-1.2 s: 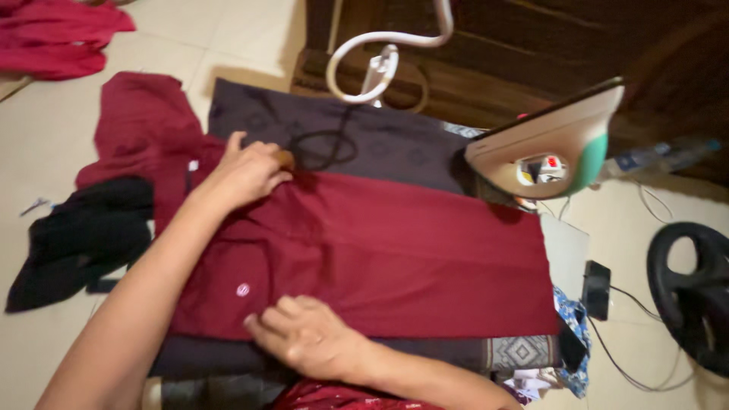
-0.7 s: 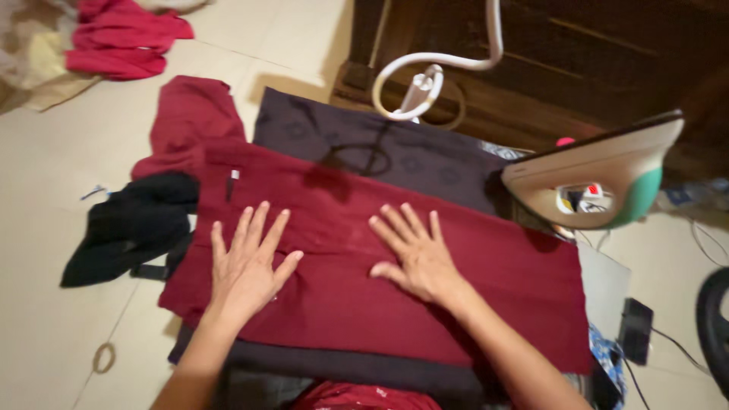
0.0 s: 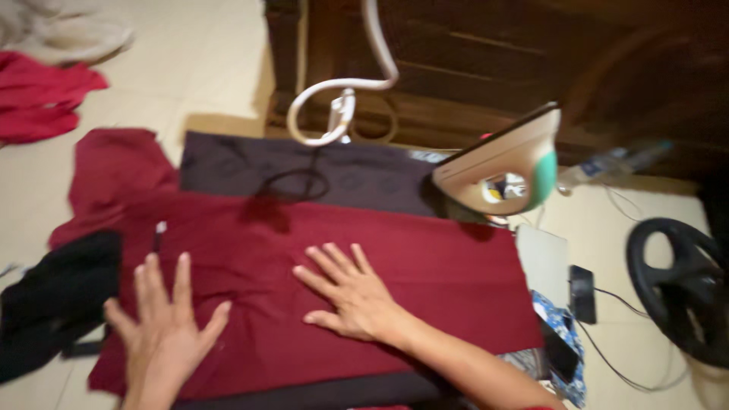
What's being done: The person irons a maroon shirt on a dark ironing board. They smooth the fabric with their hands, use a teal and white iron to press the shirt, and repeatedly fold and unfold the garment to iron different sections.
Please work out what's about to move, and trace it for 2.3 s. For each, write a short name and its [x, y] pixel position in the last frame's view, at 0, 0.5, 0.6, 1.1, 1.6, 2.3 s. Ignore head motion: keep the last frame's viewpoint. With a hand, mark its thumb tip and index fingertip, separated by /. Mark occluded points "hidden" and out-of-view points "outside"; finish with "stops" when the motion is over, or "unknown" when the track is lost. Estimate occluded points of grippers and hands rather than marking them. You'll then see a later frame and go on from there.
teal and white iron: [503, 169] [498, 171] [503, 147] [423, 279] [341, 254] [306, 247]
left hand: [224, 307]/[180, 256] [309, 296]/[307, 252] [310, 297]/[304, 253] [264, 296]/[250, 255] [248, 297]/[221, 258] [204, 281]/[184, 245]
right hand: [311, 313]/[306, 261] [501, 193]/[522, 178] [517, 164]/[524, 158] [445, 281]/[466, 259] [326, 253]/[344, 216] [286, 246]/[309, 210]

